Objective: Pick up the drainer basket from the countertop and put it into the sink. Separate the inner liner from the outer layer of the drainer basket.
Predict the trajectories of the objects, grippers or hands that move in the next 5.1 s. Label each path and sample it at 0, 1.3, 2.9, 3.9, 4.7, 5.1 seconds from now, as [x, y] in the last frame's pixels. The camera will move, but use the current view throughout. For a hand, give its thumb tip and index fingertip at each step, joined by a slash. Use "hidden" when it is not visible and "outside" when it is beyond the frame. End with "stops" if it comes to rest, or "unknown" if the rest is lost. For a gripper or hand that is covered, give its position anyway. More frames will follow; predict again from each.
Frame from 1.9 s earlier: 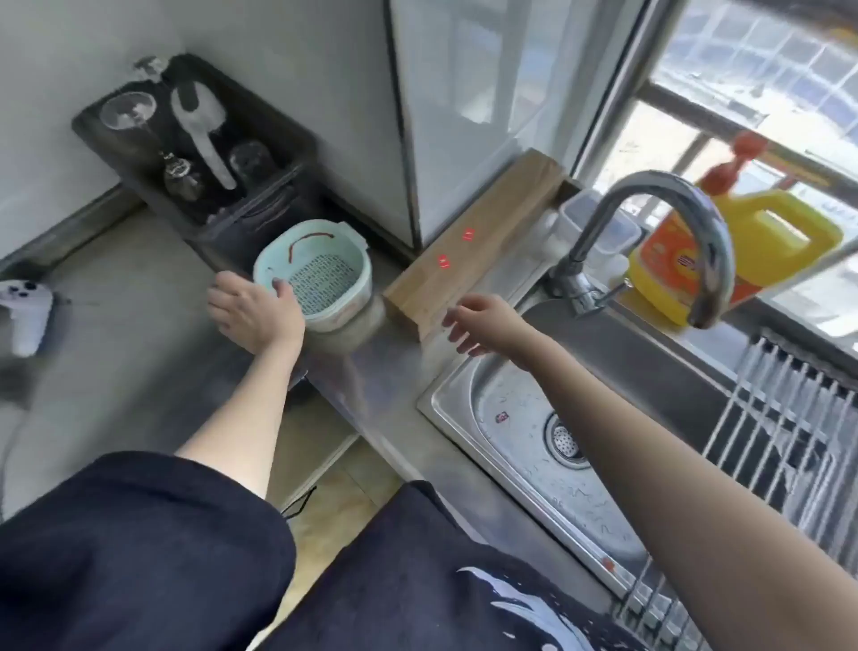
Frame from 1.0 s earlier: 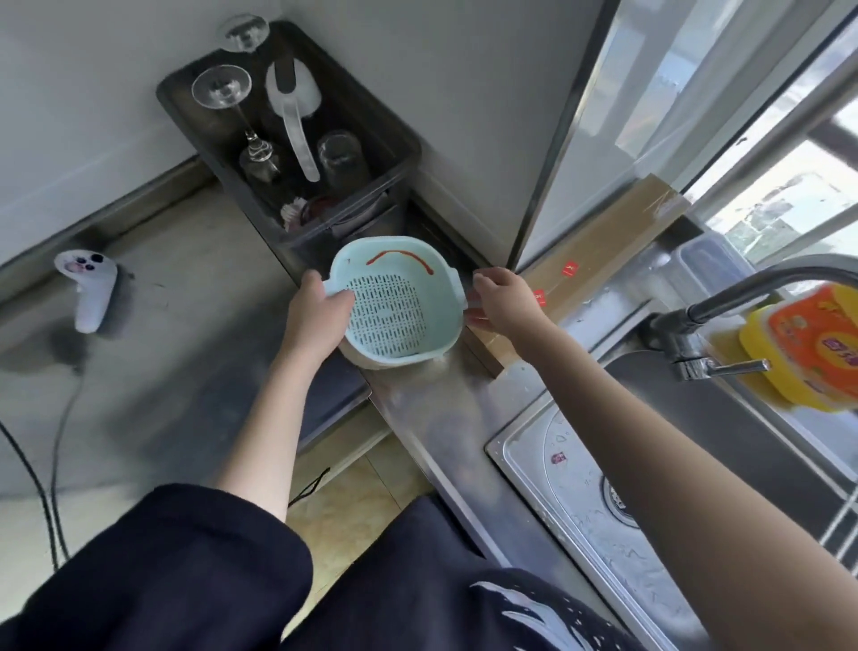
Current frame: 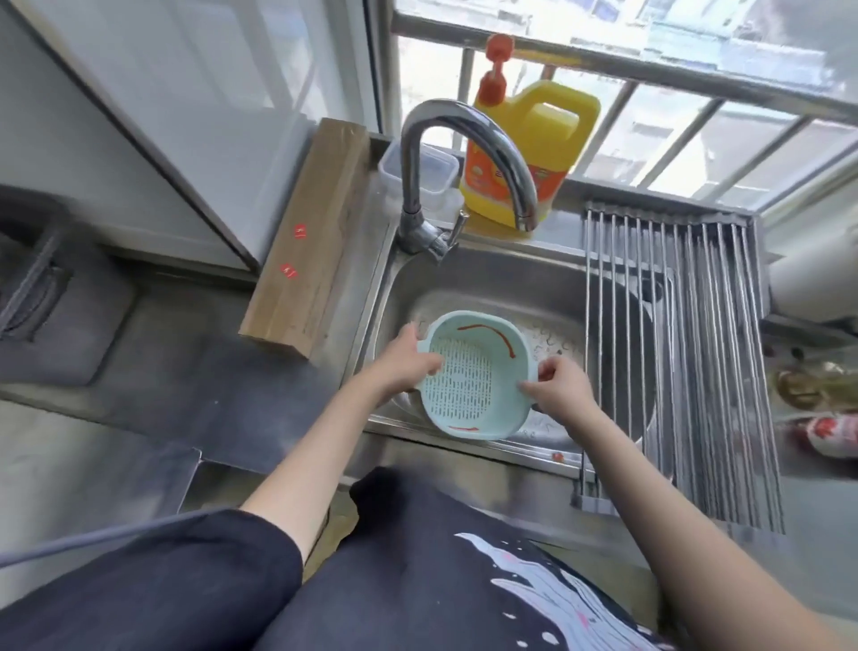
mint green strainer basket: [473, 375] [467, 364] [566, 331] [581, 322] stops
cream strainer basket: hidden [450, 377] [438, 345] [446, 355] [529, 359] [570, 361]
clear plastic outer container: hidden hidden [420, 339] [432, 351] stops
left hand: [433, 362]/[424, 342] [435, 342]/[418, 352] [417, 328]/[410, 337] [398, 323]/[406, 338] [402, 335]/[399, 350] [403, 337]/[397, 351]
right hand: [522, 389]/[534, 382] [505, 401]/[504, 402] [528, 369]/[539, 374] [495, 368]/[497, 367] unknown

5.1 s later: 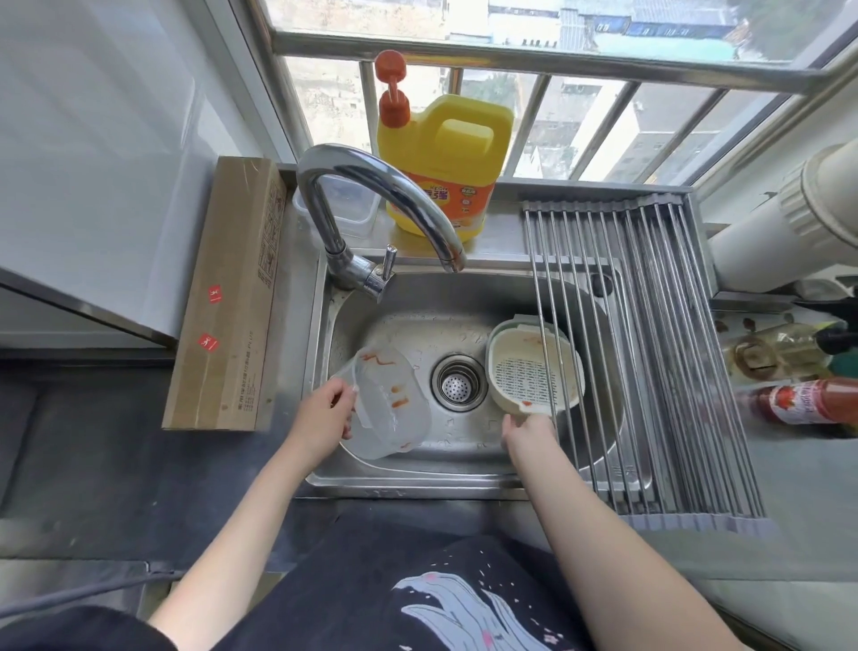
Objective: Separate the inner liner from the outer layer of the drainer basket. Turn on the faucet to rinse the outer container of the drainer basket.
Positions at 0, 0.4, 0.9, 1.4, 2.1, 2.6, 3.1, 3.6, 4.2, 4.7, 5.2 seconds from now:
clear plastic outer container: [383, 403] [384, 404] [380, 403] [408, 394] [417, 381] [431, 345] [427, 346] [435, 346] [450, 350] [436, 348] [443, 357]
chrome faucet lever: [389, 263] [389, 263] [389, 263] [389, 263] [389, 263] [388, 271] [391, 278] [396, 283] [401, 277] stops
left hand: [352, 388]/[348, 406] [358, 385]/[357, 404] [364, 397]/[357, 406] [372, 397]/[361, 397] [381, 365]/[373, 357] [383, 345]/[375, 348] [375, 348]/[361, 350] [386, 343]/[372, 348] [396, 345]/[387, 348] [382, 347]/[373, 349] [391, 363]/[396, 359]
right hand: [508, 411]/[505, 430] [506, 412]/[510, 440] [478, 370]/[466, 374] [461, 279]/[459, 274] [424, 264]/[411, 243] [385, 250]/[385, 274] [398, 271]/[400, 292] [403, 277]/[403, 298] [457, 302]/[447, 290] [422, 315]/[434, 314] [458, 312]/[453, 314]

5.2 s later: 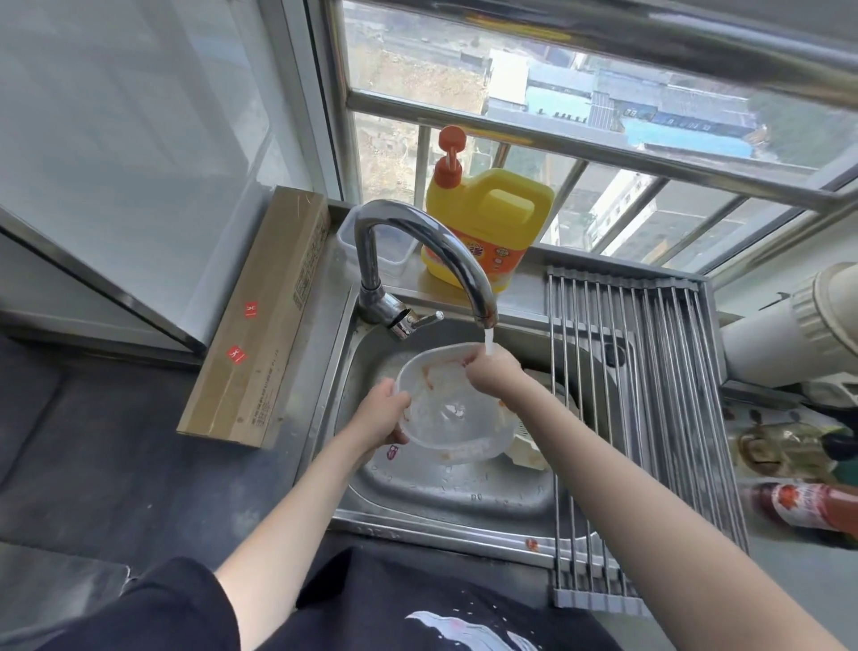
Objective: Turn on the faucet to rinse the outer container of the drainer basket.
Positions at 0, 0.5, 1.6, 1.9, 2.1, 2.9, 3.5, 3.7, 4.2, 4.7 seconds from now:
clear plastic outer container: [454, 403] [499, 399] [468, 408] [448, 391] [446, 386] [443, 379] [462, 381] [472, 377] [460, 378] [465, 374]
left hand: [404, 401]/[409, 397] [441, 398]/[447, 385] [422, 392]/[426, 378] [399, 390]/[395, 391] [398, 383]/[394, 384] [406, 400]/[406, 395] [428, 413]/[430, 391] [438, 409]/[439, 389] [436, 417]/[436, 407] [423, 394]/[459, 416]
right hand: [475, 361]/[469, 362] [410, 350]/[423, 369] [406, 358]/[415, 390] [458, 367]/[462, 350] [447, 404]/[461, 367] [521, 436]/[512, 438] [505, 419]/[503, 372] [485, 440]/[486, 418] [486, 419]/[492, 382] [464, 449]/[427, 398]

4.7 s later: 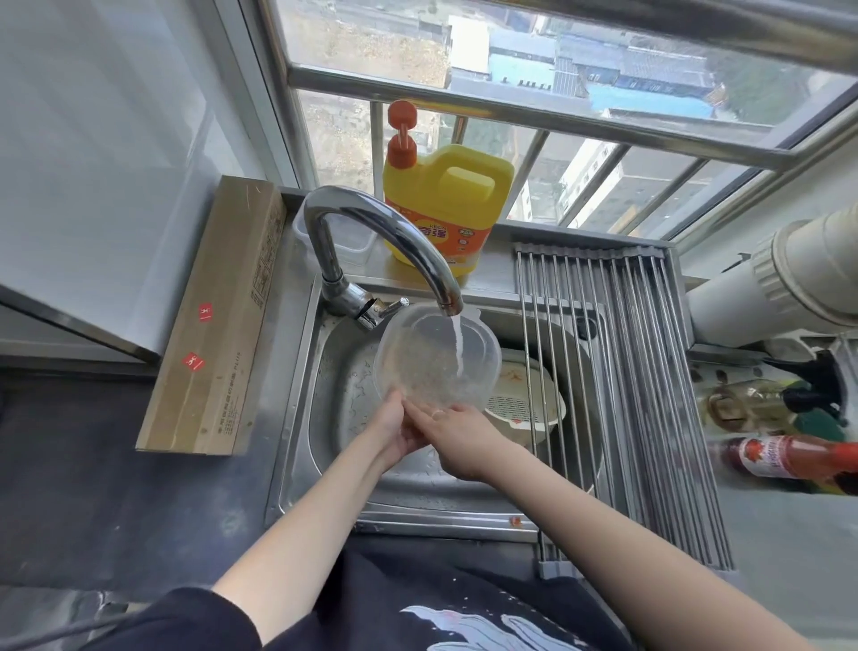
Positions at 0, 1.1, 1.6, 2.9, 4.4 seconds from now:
clear plastic outer container: [438, 360] [459, 393] [446, 413] [425, 397] [415, 436]
left hand: [397, 384]/[436, 403] [402, 416]/[415, 425] [398, 436]/[399, 451] [375, 400]/[379, 413] [361, 362]/[360, 404]
right hand: [443, 436]/[401, 388] [367, 385]/[384, 381] [425, 378]/[406, 366] [457, 430]/[421, 382] [419, 410]/[420, 427]

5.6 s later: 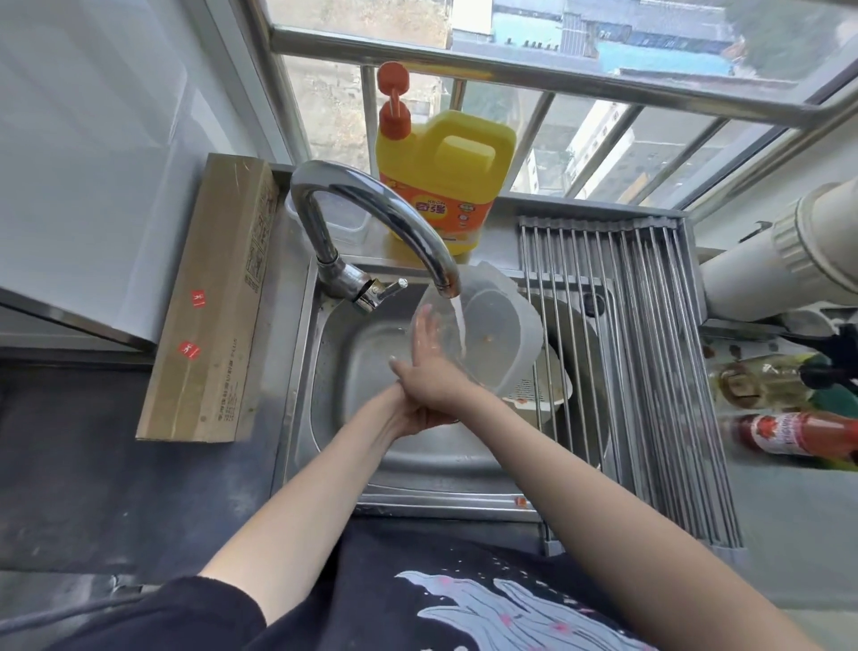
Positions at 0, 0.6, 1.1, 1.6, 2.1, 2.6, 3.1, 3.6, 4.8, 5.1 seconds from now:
clear plastic outer container: [477, 332] [469, 326] [457, 334] [456, 334] [446, 332] [452, 374] [430, 402] [420, 394] [455, 402] [430, 355]
left hand: [423, 375]/[444, 363] [440, 376]/[455, 367] [421, 377]/[438, 374] [427, 355]/[426, 348] [415, 350]/[413, 349] [400, 388]/[405, 369] [386, 417]/[383, 438] [369, 405]/[366, 408] [411, 423]/[411, 428] [420, 410]/[417, 412]
right hand: [394, 359]/[420, 312] [407, 358]/[423, 311] [403, 368]/[407, 373] [464, 409]/[455, 361] [473, 379]/[470, 343] [500, 406]/[476, 387] [485, 383]/[445, 372] [467, 361]/[464, 368] [426, 317]/[439, 322] [453, 306]/[443, 306]

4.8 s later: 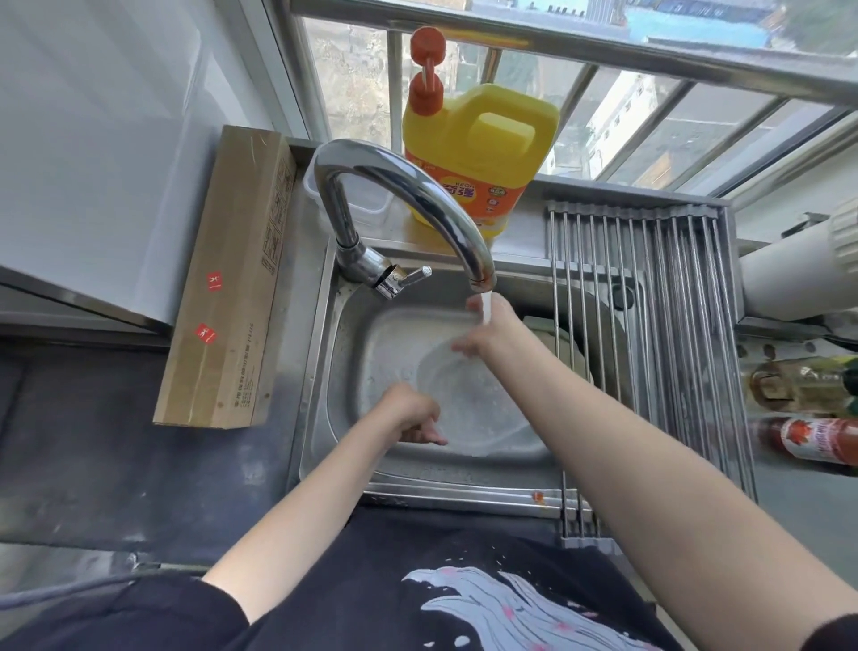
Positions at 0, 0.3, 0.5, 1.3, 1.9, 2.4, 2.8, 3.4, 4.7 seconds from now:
clear plastic outer container: [475, 395] [450, 346] [467, 351] [456, 347] [481, 285] [466, 319] [435, 376] [471, 330] [443, 354]
left hand: [429, 414]/[429, 420] [438, 402]/[436, 404] [448, 406]/[446, 404] [426, 387]/[429, 386] [444, 316]/[475, 330] [425, 318]/[455, 378] [375, 338]/[385, 367] [409, 285]/[427, 302] [412, 298]/[419, 333]
right hand: [448, 307]/[460, 311] [477, 296]/[467, 296] [458, 302]/[446, 300] [472, 296]/[456, 284] [466, 381]/[455, 318] [470, 362]/[451, 342] [490, 378]/[474, 366] [536, 304]/[525, 286] [459, 293]/[441, 297]

